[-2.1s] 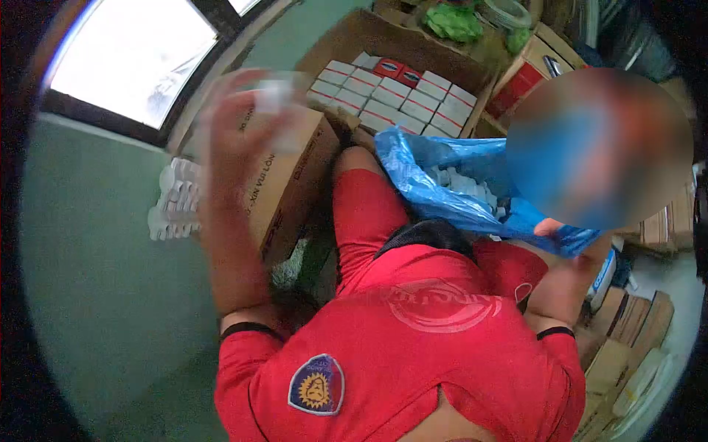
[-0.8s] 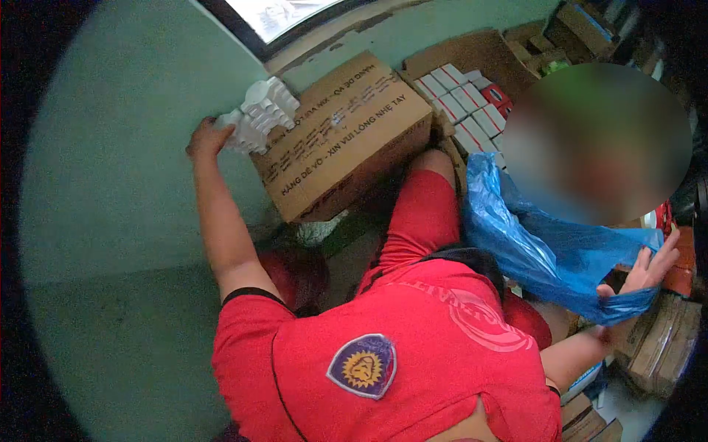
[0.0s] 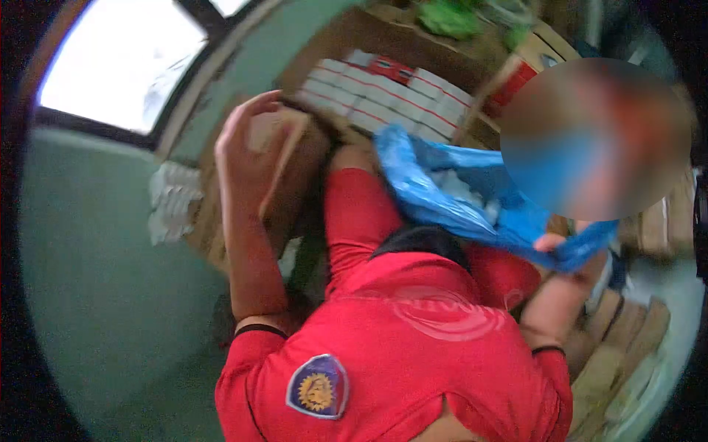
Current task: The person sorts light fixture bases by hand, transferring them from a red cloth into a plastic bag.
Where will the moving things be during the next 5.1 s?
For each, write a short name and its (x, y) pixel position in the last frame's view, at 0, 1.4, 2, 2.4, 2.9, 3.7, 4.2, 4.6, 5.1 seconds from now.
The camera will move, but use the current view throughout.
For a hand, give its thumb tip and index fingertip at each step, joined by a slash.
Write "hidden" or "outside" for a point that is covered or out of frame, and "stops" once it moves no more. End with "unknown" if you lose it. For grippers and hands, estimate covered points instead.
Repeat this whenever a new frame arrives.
blue plastic bag: (476, 201) (483, 207) (468, 195) (501, 214) (484, 202) (495, 230) (473, 213) (470, 210) (491, 225)
white light fixture base: (161, 182) (161, 182) (160, 190) (462, 176) hidden hidden hidden hidden hidden
white light fixture base: hidden (156, 231) (156, 231) (156, 231) (160, 223) (471, 169) hidden hidden hidden
white light fixture base: hidden hidden hidden (168, 229) (168, 229) (168, 229) (161, 227) (158, 226) (459, 174)
left hand: (290, 124)/(274, 93) (319, 126)/(295, 101) (169, 181)/(143, 185) (468, 200)/(473, 145) (169, 213)/(146, 211) (467, 195)/(476, 147) (170, 200)/(149, 199) (166, 226)/(143, 229) (461, 199)/(462, 143)
right hand: (559, 222)/(614, 127) (557, 232)/(610, 146) (546, 231)/(596, 124) (551, 240)/(603, 125) (568, 239)/(607, 135) (580, 282)/(582, 143) (537, 257)/(585, 146) (536, 241)/(587, 136) (514, 238)/(595, 140)

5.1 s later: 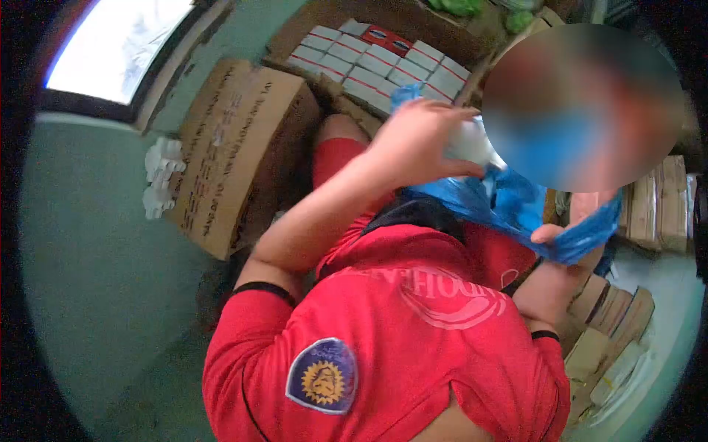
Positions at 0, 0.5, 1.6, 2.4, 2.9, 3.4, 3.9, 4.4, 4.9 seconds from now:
blue plastic bag: (509, 199) (482, 186) (485, 186) (491, 186) (485, 178) (489, 184) (502, 183) (539, 174) (567, 146)
white light fixture base: (159, 201) (159, 201) (159, 201) (159, 201) (159, 196) (233, 85) hidden hidden hidden
white light fixture base: (171, 158) (171, 158) (171, 158) (171, 158) (171, 158) (171, 158) (171, 158) (386, 47) hidden
left hand: (473, 170)/(476, 112) (166, 150)/(142, 152) (204, 144)/(181, 139) (421, 108)/(413, 75) (168, 189)/(145, 188) (258, 100)/(235, 66) (227, 95)/(204, 87) (400, 60)/(389, 26) (388, 103)/(383, 91)
right hand: (533, 214)/(616, 126) (565, 266)/(601, 138) (539, 240)/(592, 130) (541, 228)/(596, 135) (558, 232)/(623, 133) (545, 204)/(606, 124) (564, 233)/(610, 149) (575, 236)/(641, 160) unknown

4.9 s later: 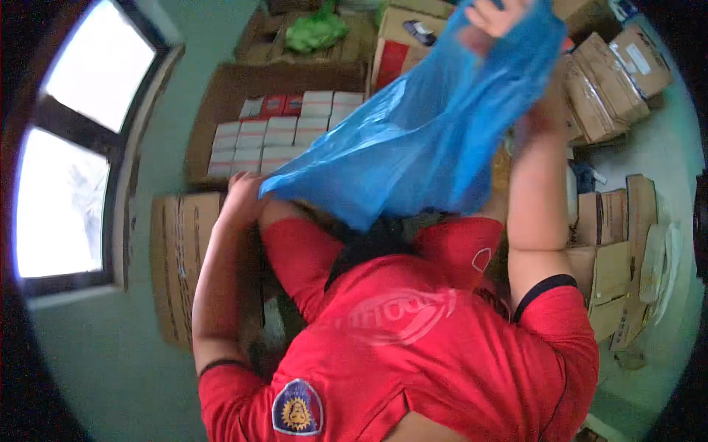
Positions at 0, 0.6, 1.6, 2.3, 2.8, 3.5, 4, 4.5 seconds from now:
blue plastic bag: (415, 144) (321, 109) (295, 126) (284, 102) (292, 115) (286, 125) (285, 129) (298, 132)
left hand: (275, 191)/(270, 182) (218, 155)/(221, 148) (227, 168)/(229, 166) (208, 118)/(206, 130) (260, 87)/(259, 81) (299, 121)/(297, 116) (275, 102)/(270, 97) (255, 107)/(257, 103)
right hand: (530, 2)/outside (411, 85)/(409, 54) (383, 89)/(408, 64) (329, 45)/(323, 52) (283, 93)/(286, 87) (309, 61)/(297, 73) (278, 96)/(282, 86) (321, 71)/(318, 80)

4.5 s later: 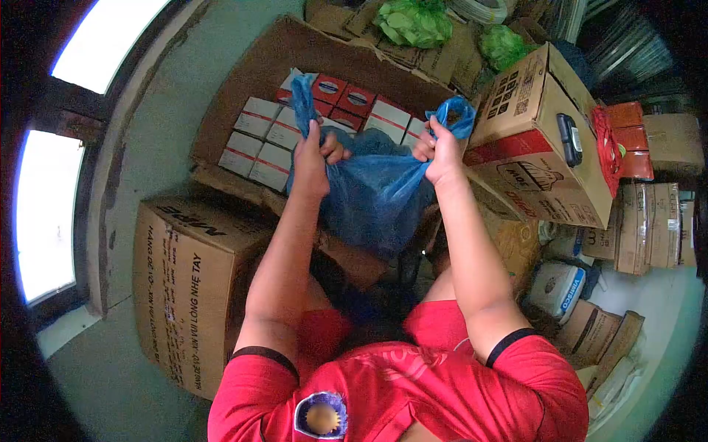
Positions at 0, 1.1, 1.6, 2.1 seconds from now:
blue plastic bag: (371, 193) (361, 201) (360, 196) (358, 202)
left hand: (318, 125)/(322, 113) (368, 176)/(372, 179) (366, 159)/(359, 165) (359, 183)/(364, 153)
right hand: (435, 113)/(425, 124) (378, 184)/(383, 167) (399, 170)/(399, 168) (370, 195)/(368, 167)

